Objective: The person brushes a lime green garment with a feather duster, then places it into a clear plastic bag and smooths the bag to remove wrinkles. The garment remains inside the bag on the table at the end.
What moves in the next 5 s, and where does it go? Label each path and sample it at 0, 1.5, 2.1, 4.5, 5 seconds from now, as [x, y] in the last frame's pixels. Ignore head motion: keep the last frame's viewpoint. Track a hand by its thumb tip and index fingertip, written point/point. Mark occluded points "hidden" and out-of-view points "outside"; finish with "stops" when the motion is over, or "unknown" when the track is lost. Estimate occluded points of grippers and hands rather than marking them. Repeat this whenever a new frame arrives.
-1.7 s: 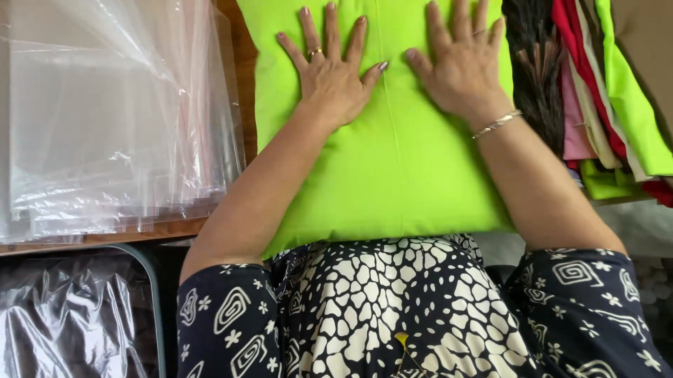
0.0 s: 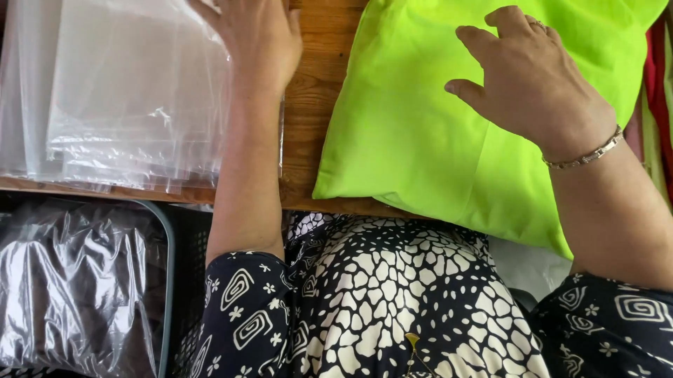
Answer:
clear plastic zip bag: hidden hidden [157, 97] [481, 106] [444, 96]
left hand: [271, 15]/outside [207, 13]/[209, 7] [245, 9]/outside [416, 118]/[411, 19] [510, 217]/[508, 128]
right hand: [451, 90]/[463, 31] [267, 36]/[262, 42] [265, 33]/[260, 36] unknown

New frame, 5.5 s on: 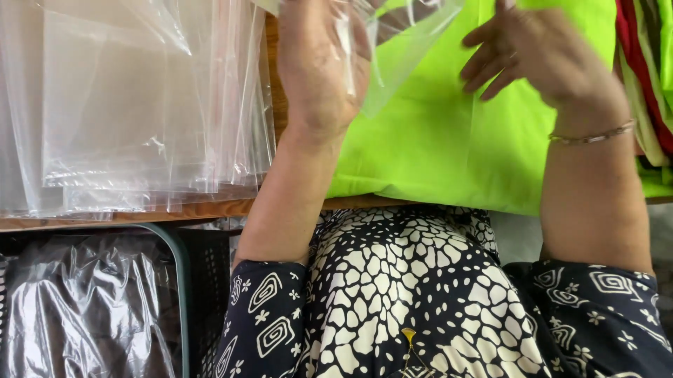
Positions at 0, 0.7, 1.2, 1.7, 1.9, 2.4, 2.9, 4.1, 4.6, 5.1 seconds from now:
lime green fabric cushion: [468, 100] [468, 100] [468, 100] [468, 100] [468, 100] [468, 100] [468, 100] [456, 98] [442, 97] [451, 107]
clear plastic zip bag: [373, 37] [343, 59] [333, 69] [333, 43] [345, 38] [298, 82] [310, 54] [290, 55] [279, 54] [266, 67]
left hand: outside/[354, 30] outside unknown

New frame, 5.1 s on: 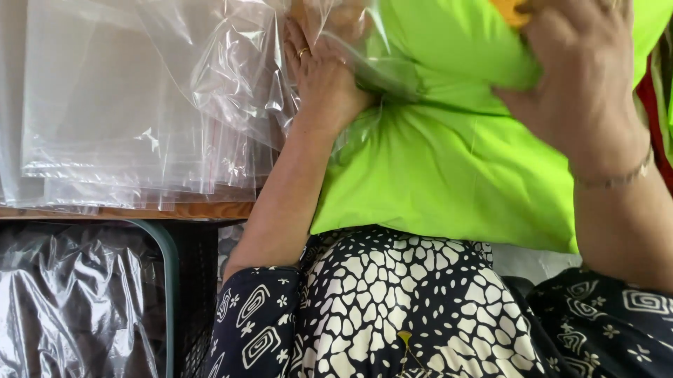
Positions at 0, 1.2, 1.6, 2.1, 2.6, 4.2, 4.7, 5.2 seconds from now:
lime green fabric cushion: [463, 126] [535, 156] [523, 163] [540, 152] [533, 141] [484, 145] [473, 131] [462, 128]
clear plastic zip bag: [273, 68] [302, 76] [312, 67] [341, 65] [339, 75] [307, 97] [302, 87] [297, 79]
left hand: [381, 93]/[365, 14] [384, 78]/[406, 38] [412, 55]/[416, 56] [418, 145]/[458, 113] [409, 157]/[446, 135] [469, 64]/outside [467, 64]/[451, 30] [462, 63]/[442, 32]
right hand: [484, 86]/[525, 29] [590, 189]/[593, 139] [507, 159]/[481, 135] [493, 148]/[493, 89] [506, 117]/[499, 67] [489, 127]/[470, 77] [456, 99]/[483, 42] [527, 165]/[586, 66]

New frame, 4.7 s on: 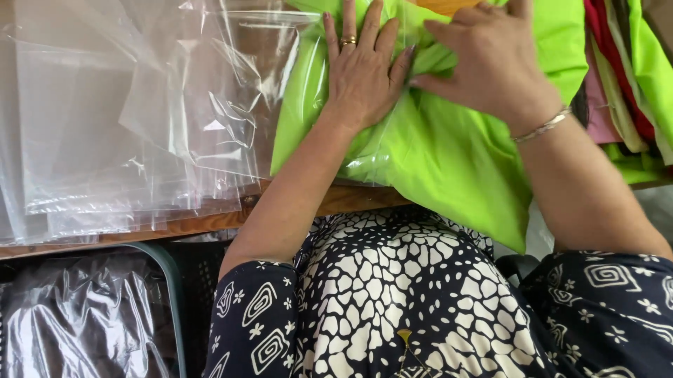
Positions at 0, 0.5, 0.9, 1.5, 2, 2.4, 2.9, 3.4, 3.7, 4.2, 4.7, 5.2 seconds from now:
lime green fabric cushion: [431, 110] [421, 110] [414, 105] [406, 86] [429, 93] [400, 76] [421, 66] [393, 59] [386, 58] [364, 64] [461, 70] [422, 75]
clear plastic zip bag: [263, 94] [258, 88] [260, 98] [312, 78] [365, 57] [363, 65] [394, 67] [378, 60] [370, 58] [374, 63] [451, 82] [443, 83]
left hand: [411, 47]/[395, 18] [408, 47]/[389, 22] [416, 38]/outside unknown
right hand: [411, 82]/[427, 24] [485, 134]/[528, 30] [489, 153]/[509, 95] [504, 101]/[527, 88] [504, 154]/[528, 142] [475, 124]/[489, 114] [530, 121]/[551, 88] [513, 62]/[531, 28] [483, 95]/[495, 79] [516, 71]/[522, 52] [617, 65]/[628, 54] [505, 90]/[500, 78]

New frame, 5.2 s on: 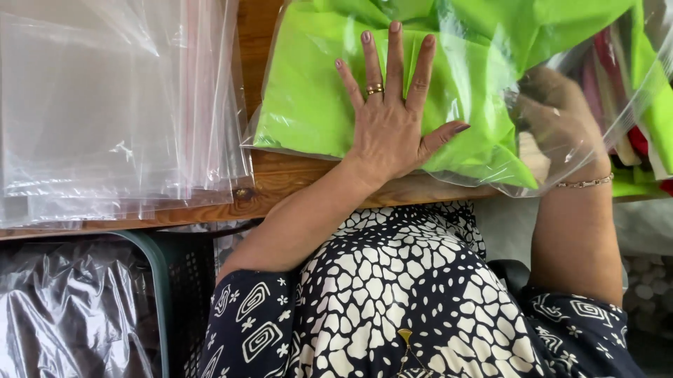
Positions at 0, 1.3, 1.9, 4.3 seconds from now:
lime green fabric cushion: [426, 79] [378, 90] [366, 92] [379, 135]
clear plastic zip bag: [447, 89] [399, 100] [387, 103] [406, 135]
left hand: [469, 124]/[426, 43] [420, 86]/[393, 19] [408, 70]/[384, 2] [428, 58]/[422, 2]
right hand: [507, 100]/[503, 88] [423, 219]/[426, 150] [436, 76]/[454, 15] [442, 87]/[411, 69]

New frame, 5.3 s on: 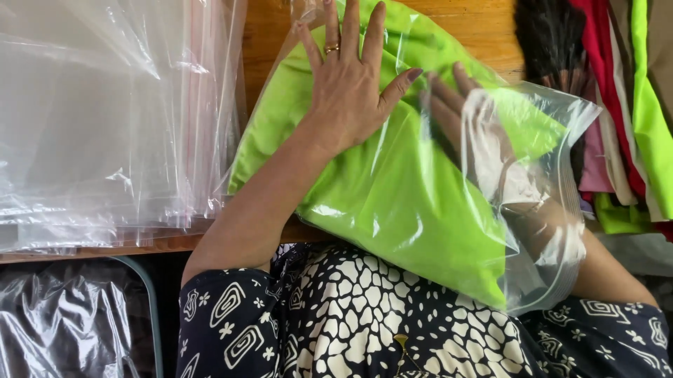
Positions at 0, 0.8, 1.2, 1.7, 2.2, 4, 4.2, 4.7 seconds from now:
lime green fabric cushion: [384, 152] [393, 133] [383, 127] [376, 135] [374, 126] [396, 113] [385, 108] [382, 102]
clear plastic zip bag: [410, 158] [420, 138] [405, 132] [403, 139] [401, 130] [417, 116] [401, 110] [393, 103]
left hand: [418, 70]/[377, 3] [425, 77]/[408, 8] [396, 40]/outside [352, 15]/outside [361, 30]/[358, 3] [440, 38]/outside [427, 52]/outside [419, 44]/outside
right hand: [445, 121]/[425, 92] [368, 73]/[369, 31] [350, 60]/[354, 40] [333, 80]/[311, 23] [336, 70]/[327, 20] [430, 60]/outside [433, 61]/[465, 8] [428, 50]/[454, 6]

